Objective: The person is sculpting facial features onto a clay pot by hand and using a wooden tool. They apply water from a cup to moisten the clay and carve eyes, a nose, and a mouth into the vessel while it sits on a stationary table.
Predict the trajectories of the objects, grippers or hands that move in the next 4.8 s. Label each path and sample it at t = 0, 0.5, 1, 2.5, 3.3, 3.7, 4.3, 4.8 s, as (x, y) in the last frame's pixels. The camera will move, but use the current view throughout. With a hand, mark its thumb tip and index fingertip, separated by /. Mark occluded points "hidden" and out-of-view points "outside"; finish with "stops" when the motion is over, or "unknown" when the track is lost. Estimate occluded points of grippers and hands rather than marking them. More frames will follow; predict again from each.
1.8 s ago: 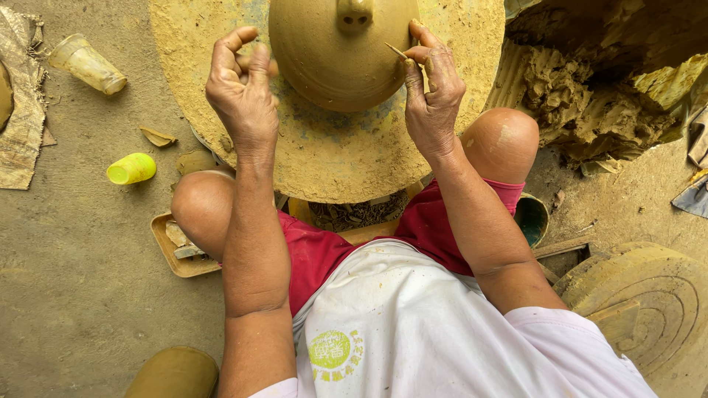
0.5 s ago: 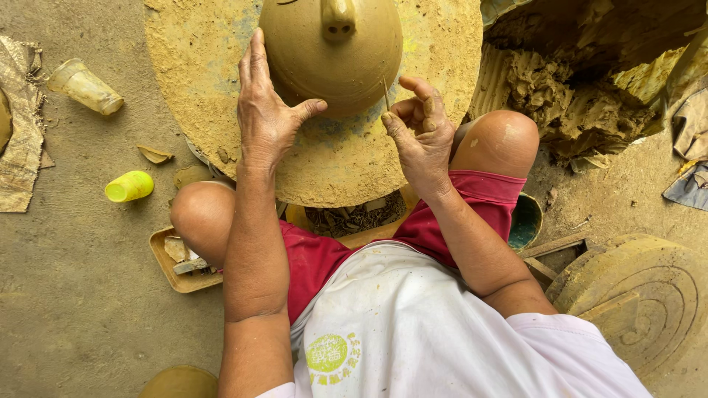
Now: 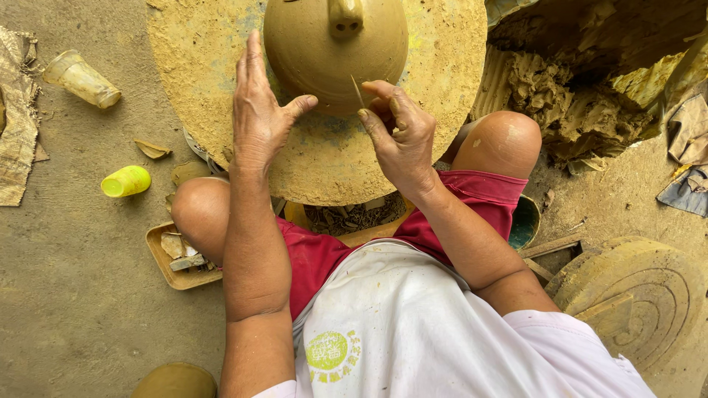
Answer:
thin wooden carving stick: (358, 93) (345, 78) (349, 65) (353, 50) (349, 52) (345, 54) (333, 55) (335, 57)
left hand: (317, 105)/(249, 29) (323, 106)/(258, 30) stops
right hand: (363, 113)/(367, 88) (346, 97)/(348, 74) (358, 85)/(356, 68) (364, 49)/(366, 42) (359, 50)/(363, 43) (357, 53)/(361, 44) (346, 55)/(349, 45) (347, 56)/(349, 47)

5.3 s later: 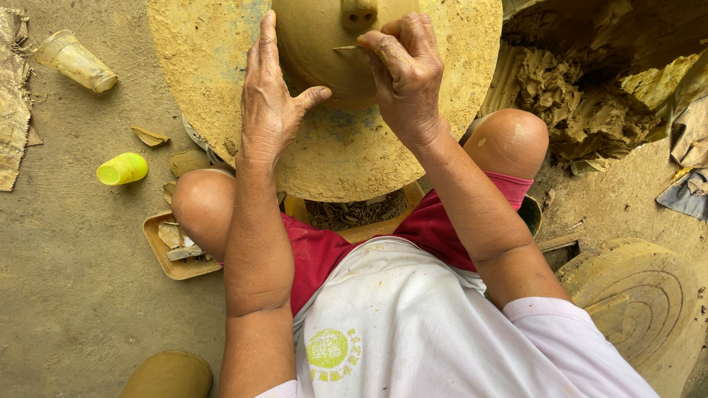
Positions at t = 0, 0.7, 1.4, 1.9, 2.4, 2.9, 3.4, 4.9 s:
thin wooden carving stick: (346, 48) (351, 46) (361, 43) (371, 40) (381, 40) (386, 42) (391, 43) (395, 65)
right hand: (359, 47)/(364, 39) (367, 44)/(371, 35) (372, 40)/(378, 33) (383, 38)/(389, 34) (397, 38)/(400, 34) (404, 41)/(405, 37) (409, 47)/(407, 43) (402, 81)/(401, 76)

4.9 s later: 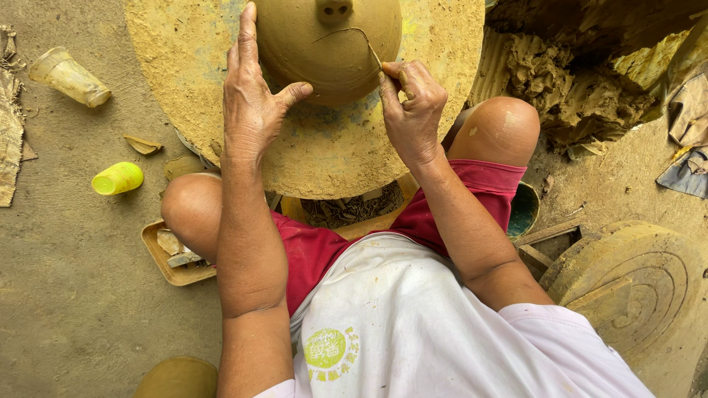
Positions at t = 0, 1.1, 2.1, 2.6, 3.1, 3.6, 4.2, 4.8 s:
thin wooden carving stick: (375, 57) (377, 78) (375, 88) (374, 89) (380, 99) (323, 57) stops
left hand: (314, 95)/(246, 6) (314, 90)/(249, 5) (316, 88)/(248, 4) (315, 89)/(246, 6) (303, 76)/(248, 6) (306, 82)/(244, 7) (304, 83)/(252, 10) (311, 85)/(253, 12)
right hand: (383, 73)/(381, 68) (381, 93)/(382, 90) (377, 100)/(380, 98) (376, 100)/(379, 99) (383, 110)/(380, 109) (322, 79)/(317, 80) stops

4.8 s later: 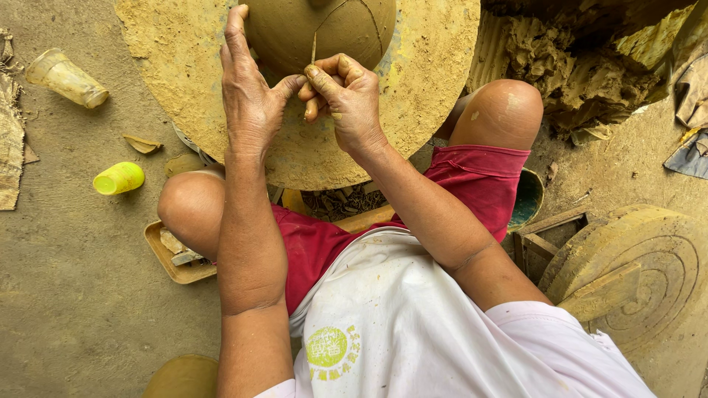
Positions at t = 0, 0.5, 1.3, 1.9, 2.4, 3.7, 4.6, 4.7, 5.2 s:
thin wooden carving stick: (314, 49) (319, 61) (327, 79) (329, 87) (330, 93) (351, 93) (361, 86) (362, 85) (366, 79)
left hand: (305, 80)/(242, 7) (308, 82)/(244, 7) (301, 81)/(237, 4) (298, 78)/(236, 1) (301, 67)/(234, 3) (296, 67)/(225, 3) (288, 63)/(216, 1) stops
right hand: (314, 69)/(311, 73) (322, 79)/(322, 86) (334, 94)/(335, 102) (336, 101)/(336, 107) (338, 103)/(339, 108) (362, 95)/(365, 94) (372, 86)/(381, 86) (374, 84)/(383, 84) (382, 75)/(386, 75)

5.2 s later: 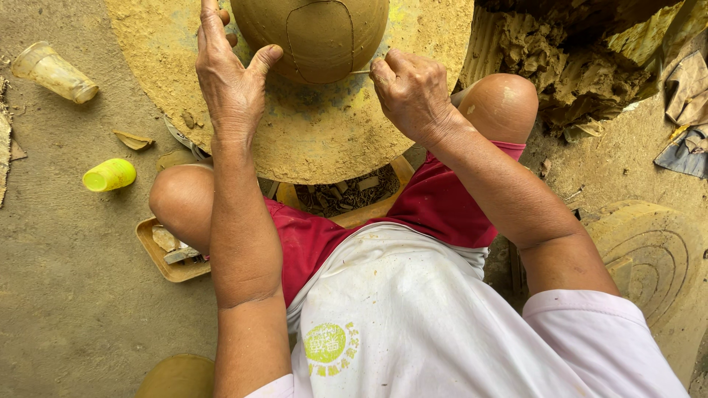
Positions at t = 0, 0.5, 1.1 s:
thin wooden carving stick: (361, 72) (407, 64) (392, 73)
left hand: (282, 53)/outside (241, 25)/(228, 24) (215, 34)/(221, 43)
right hand: (377, 68)/(381, 68) (421, 64)/(423, 73) (400, 85)/(402, 85)

